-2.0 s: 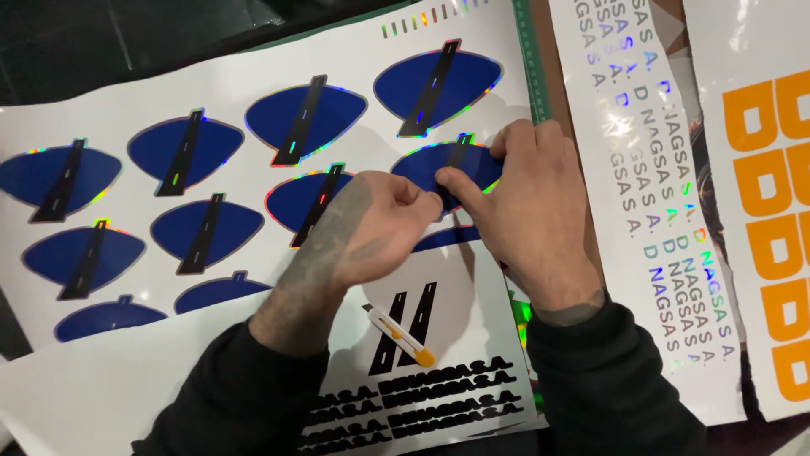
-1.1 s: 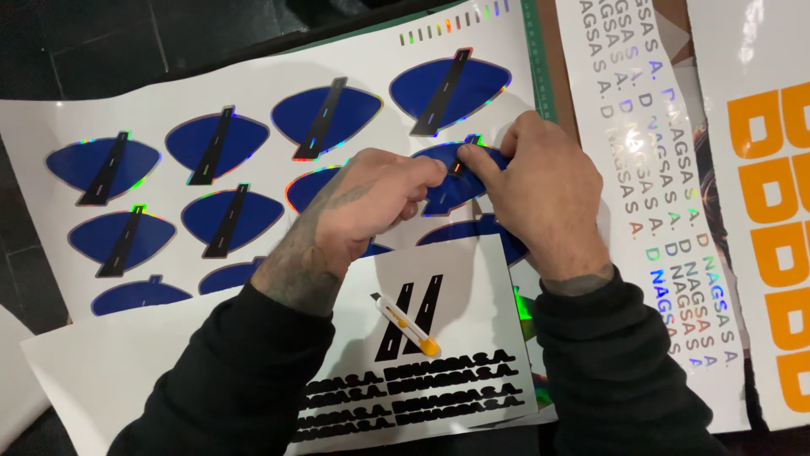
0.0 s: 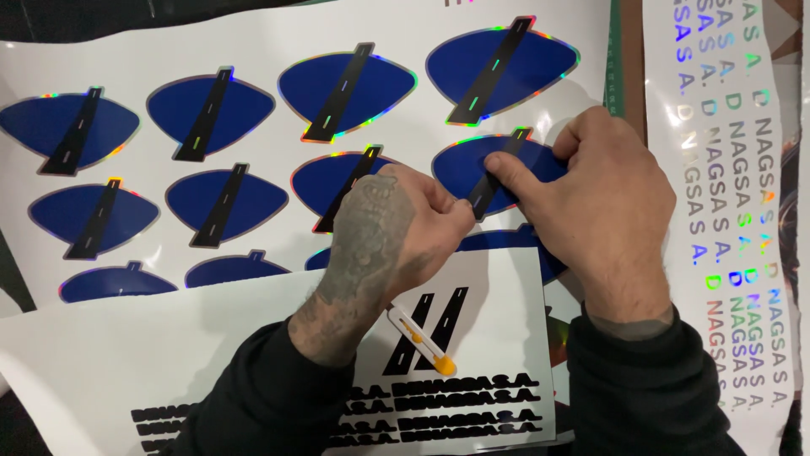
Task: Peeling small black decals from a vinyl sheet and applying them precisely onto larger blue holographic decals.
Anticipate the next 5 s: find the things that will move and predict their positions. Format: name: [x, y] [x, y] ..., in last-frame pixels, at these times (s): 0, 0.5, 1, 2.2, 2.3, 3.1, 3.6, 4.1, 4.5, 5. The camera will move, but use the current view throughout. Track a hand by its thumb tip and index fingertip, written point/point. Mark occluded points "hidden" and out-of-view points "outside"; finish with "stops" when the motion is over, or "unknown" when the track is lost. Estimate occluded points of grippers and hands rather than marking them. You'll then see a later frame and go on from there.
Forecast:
white and yellow utility knife: [420, 338] [420, 338] [420, 338] [420, 338] [420, 338] [420, 338] [420, 338] [420, 338] [420, 338] [452, 310]
left hand: [466, 210]/[452, 237] [466, 210]/[442, 230] [465, 206]/[440, 229] [494, 177]/[439, 166] [499, 184]/[443, 159] [468, 184]/[451, 158] [485, 188]/[453, 154] [486, 194]/[454, 153] [387, 244]/[374, 196] unknown
right hand: [495, 168]/[569, 162] [488, 177]/[569, 154] [485, 182]/[563, 150] [514, 185]/[570, 138] [519, 176]/[571, 137] [509, 192]/[578, 128] [519, 184]/[577, 131] [527, 115]/[587, 142] [594, 132]/[623, 140] [470, 292]/[485, 281]

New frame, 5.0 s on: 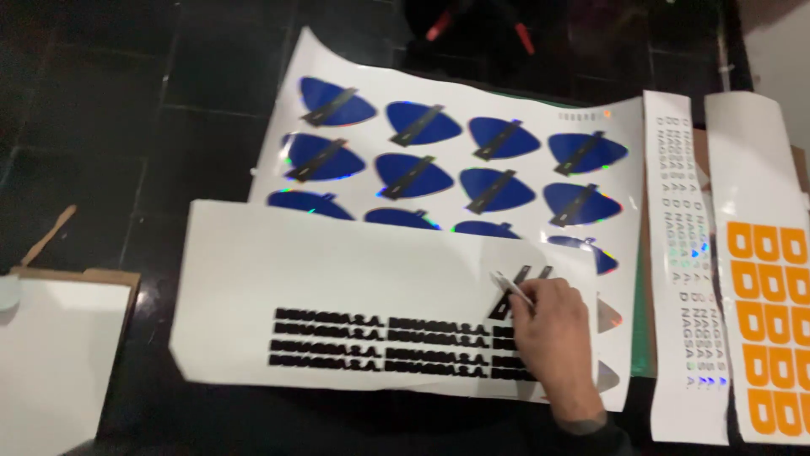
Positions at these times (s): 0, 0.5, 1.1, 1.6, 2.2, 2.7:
white and yellow utility knife: [514, 290] [620, 316] [613, 312] [610, 281] [624, 303] [605, 298]
white sheet with black decals: [386, 304] [382, 300] [397, 300] [420, 286] [431, 303] [406, 313]
sheet of blue holographic decals: [449, 203] [449, 203] [449, 203] [441, 196] [443, 172] [445, 173]
right hand: [513, 298]/[524, 293] [577, 319]/[622, 309] [571, 314]/[612, 303] [577, 290]/[604, 286] [605, 316]/[626, 307] [603, 311]/[597, 301]

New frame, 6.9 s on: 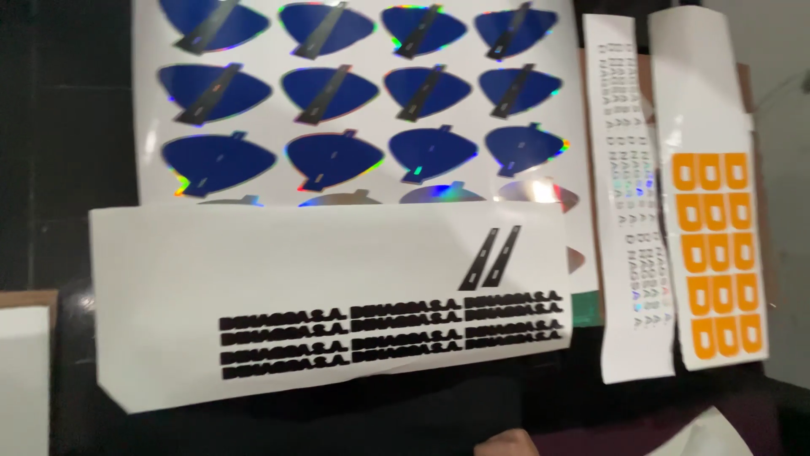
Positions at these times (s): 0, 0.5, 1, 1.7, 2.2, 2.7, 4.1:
white and yellow utility knife: hidden hidden [528, 365] [541, 275] [539, 280] [538, 285] [526, 289]
sheet of blue holographic decals: [373, 133] [373, 133] [373, 133] [373, 133] [373, 133] [372, 166] [337, 159]

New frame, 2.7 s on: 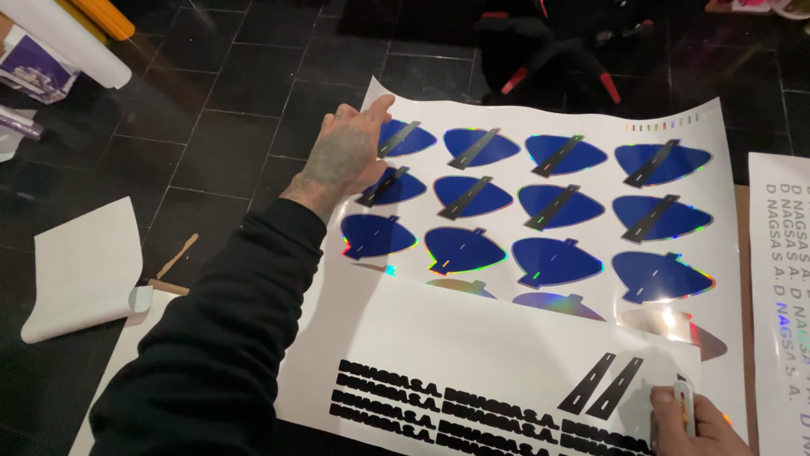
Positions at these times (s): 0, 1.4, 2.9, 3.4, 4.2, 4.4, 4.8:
white and yellow utility knife: [685, 403] [663, 389] [643, 386] [646, 381] [645, 387] [647, 377] [653, 372]
sheet of blue holographic decals: [521, 238] [489, 232] [499, 234] stops
black road-shaped decal: [586, 384] [586, 384] [586, 384] [586, 384] [600, 368] [597, 372] [534, 424]
left hand: [378, 166]/[389, 98] [644, 211]/[672, 156] [586, 369]/[581, 353] [597, 357]/[608, 335] [594, 361]/[607, 349] [595, 361]/[596, 355] [503, 445]/[501, 429]
right hand: [657, 394]/[659, 404] [647, 378]/[647, 383] [629, 376]/[634, 369] [635, 371]/[638, 359] [633, 373]/[637, 362] [641, 370]/[643, 363] [660, 382]/[650, 359]

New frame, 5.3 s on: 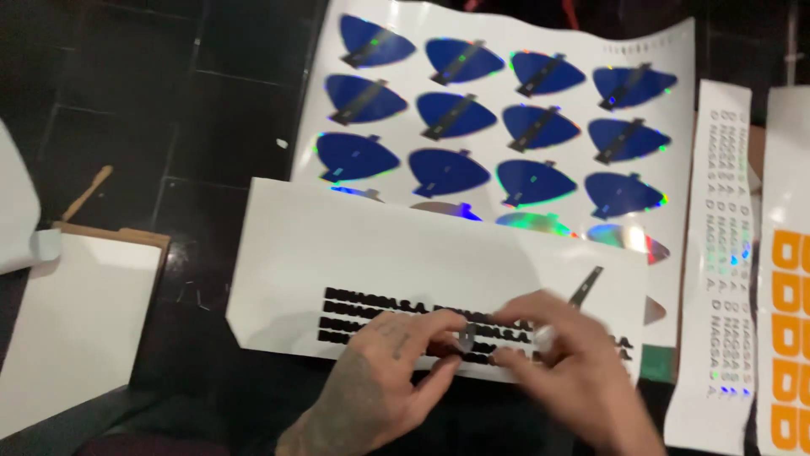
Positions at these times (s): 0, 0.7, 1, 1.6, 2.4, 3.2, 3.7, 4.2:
white and yellow utility knife: [545, 338] [485, 317] [516, 273] [445, 192] [424, 170] [422, 165] stops
black road-shaped decal: [468, 336] [419, 303] [419, 290] [368, 210] [353, 175] [352, 170] [359, 159] [356, 163]
left hand: [451, 366]/[456, 325] [402, 320]/[402, 275] [382, 316]/[391, 299] [344, 242]/[349, 229] [334, 197]/[337, 193] [339, 194]/[339, 188] [337, 186]/[340, 184] [337, 185]/[342, 182]
right hand: [523, 341]/[522, 317] [456, 315]/[452, 296] [474, 273]/[473, 267] [407, 201]/[412, 178] [387, 167]/[392, 162] [387, 165]/[396, 157] [394, 159]/[401, 151] [392, 157]/[400, 148]

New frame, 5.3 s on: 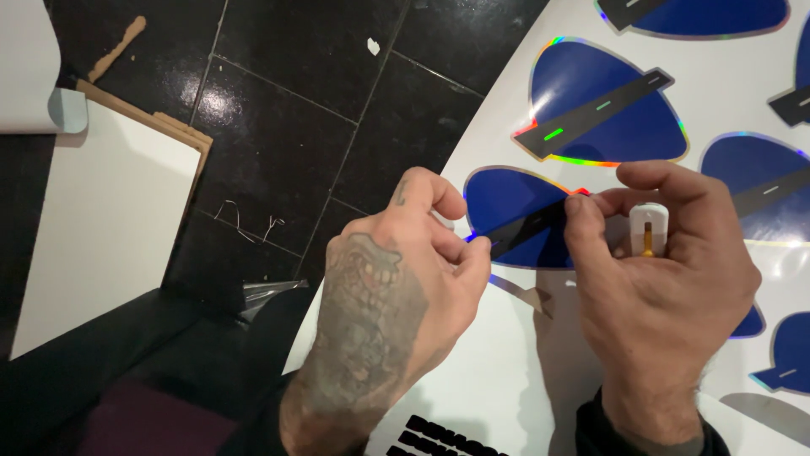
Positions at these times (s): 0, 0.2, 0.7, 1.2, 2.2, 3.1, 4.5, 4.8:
right hand: [582, 197]/[628, 174] [581, 196]/[629, 177] [578, 199]/[627, 181] [584, 198]/[629, 180] [589, 202]/[652, 178] [590, 198]/[653, 172] [584, 200]/[646, 178] [584, 199]/[644, 180]

